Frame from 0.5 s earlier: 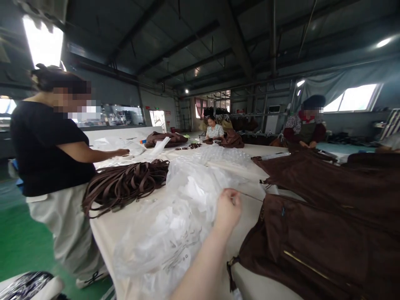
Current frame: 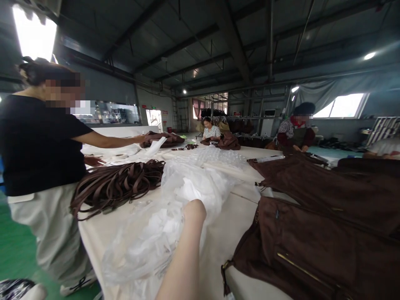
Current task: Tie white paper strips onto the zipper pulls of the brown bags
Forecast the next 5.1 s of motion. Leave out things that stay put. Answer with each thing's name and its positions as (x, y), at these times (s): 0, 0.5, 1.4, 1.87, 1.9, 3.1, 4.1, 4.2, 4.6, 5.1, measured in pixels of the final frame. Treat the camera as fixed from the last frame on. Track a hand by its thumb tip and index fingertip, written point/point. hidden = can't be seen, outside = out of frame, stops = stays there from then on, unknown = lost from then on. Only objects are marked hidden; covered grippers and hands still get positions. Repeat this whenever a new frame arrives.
brown leather bag: (319, 250) (342, 269) (352, 273) (345, 269) (345, 267) (337, 267) (329, 263) stops
long white paper strip: hidden (304, 242) (304, 298) outside outside outside outside outside outside outside
left hand: (208, 213)/(207, 209) outside (318, 269)/(302, 268) outside outside outside outside outside (336, 299)/outside (349, 295)/outside

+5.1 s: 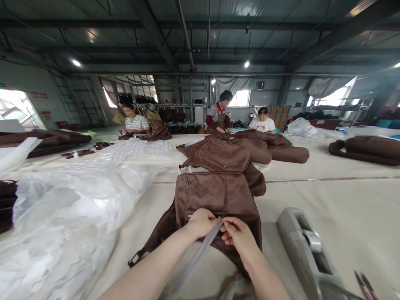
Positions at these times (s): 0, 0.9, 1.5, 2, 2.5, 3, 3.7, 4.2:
brown leather bag: (214, 204) (211, 203) (211, 203) (210, 202) (210, 204) (207, 208) (205, 206) (211, 205)
long white paper strip: (199, 254) (199, 251) (200, 257) (201, 263) (191, 269) (189, 262) (187, 262) (188, 269)
left hand: (220, 218)/(215, 229) (215, 217)/(217, 221) (220, 230)/(222, 224) (220, 216)/(223, 230) (217, 226)/(218, 234) (219, 213)/(215, 224) (218, 217)/(215, 226) (220, 220)/(215, 229)
right hand: (225, 223)/(222, 222) (219, 218)/(218, 224) (221, 217)/(221, 223) (218, 214)/(222, 227) (240, 219)/(242, 222) (347, 277)/(342, 285) outside (275, 256)/(275, 258)

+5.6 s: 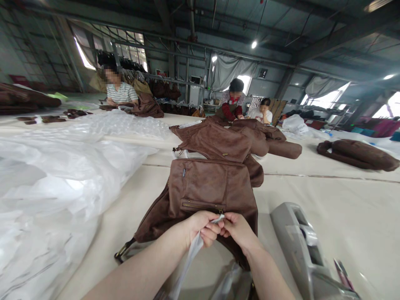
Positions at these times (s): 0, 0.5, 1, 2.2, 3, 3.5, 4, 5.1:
brown leather bag: (209, 193) (208, 194) (210, 194) (209, 194) (191, 205) (258, 209) (303, 90) (340, 147)
brown leather bag: (216, 140) (216, 140) (216, 140) (216, 140) (216, 140) (216, 140) (216, 140) (217, 195)
long white paper strip: (191, 257) (190, 267) hidden (208, 256) (194, 235) (191, 216) (297, 64) hidden
small white paper piece: hidden hidden hidden hidden hidden hidden (66, 146) (89, 155)
left hand: (221, 220)/(219, 224) (221, 210)/(223, 224) (217, 225)/(220, 225) (226, 215)/(222, 232) (57, 155)/(68, 160) outside (19, 139)/(52, 158) (76, 147)/(89, 171)
right hand: (220, 222)/(218, 227) (227, 217)/(224, 221) (228, 207)/(227, 226) (245, 205)/(241, 214) (237, 223)/(227, 215) (319, 159)/(294, 163) (239, 142)/(244, 148) unknown

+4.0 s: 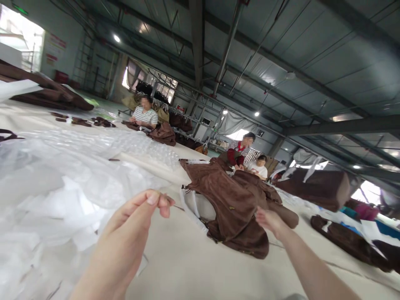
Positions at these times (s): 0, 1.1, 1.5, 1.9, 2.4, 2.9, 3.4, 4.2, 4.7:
brown leather bag: (316, 188) (358, 257) stops
brown leather bag: (234, 208) (235, 268) outside outside outside (219, 280) (226, 280) (218, 274) (213, 270)
small white paper piece: (176, 206) (195, 220) (203, 227) (205, 265) outside outside outside outside outside
left hand: (157, 197)/(161, 211) (190, 213)/(189, 233) (198, 232)/(195, 241) (131, 297)/(131, 292) outside outside outside (225, 292)/(217, 299) outside

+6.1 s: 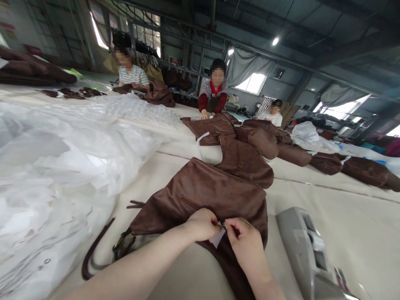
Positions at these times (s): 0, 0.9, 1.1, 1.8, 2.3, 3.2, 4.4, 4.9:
small white paper piece: (218, 235) (220, 224) (221, 224) (220, 223) (221, 220) hidden (221, 221) (222, 223)
left hand: (219, 230)/(217, 237) (223, 229)/(223, 235) (222, 227)/(223, 235) (221, 226)/(221, 231) (220, 220)/(222, 226) (222, 221)/(222, 228) (225, 224)/(219, 229) (228, 227)/(219, 231)
right hand: (231, 225)/(226, 227) (228, 231)/(225, 237) (224, 230)/(222, 234) (228, 217)/(223, 225) (222, 224)/(217, 227) (226, 220)/(223, 229) (356, 289)/(344, 287) outside

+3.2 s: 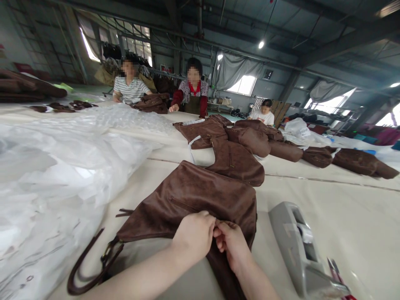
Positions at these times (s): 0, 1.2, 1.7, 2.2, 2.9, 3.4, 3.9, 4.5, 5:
brown leather bag: (201, 198) (197, 204) (197, 205) (199, 202) stops
small white paper piece: hidden (212, 223) (212, 224) (212, 226) (212, 226) (211, 230) (218, 229) (219, 225) (218, 225)
left hand: (211, 223)/(213, 229) (215, 225)/(211, 231) (218, 228)/(211, 233) (207, 228)/(210, 229) (205, 228)/(210, 220) (209, 230)/(211, 233) (215, 232)/(218, 235) (216, 226)/(209, 239) (213, 229)/(216, 234)
right hand: (216, 221)/(214, 230) (343, 278)/(333, 277) outside unknown

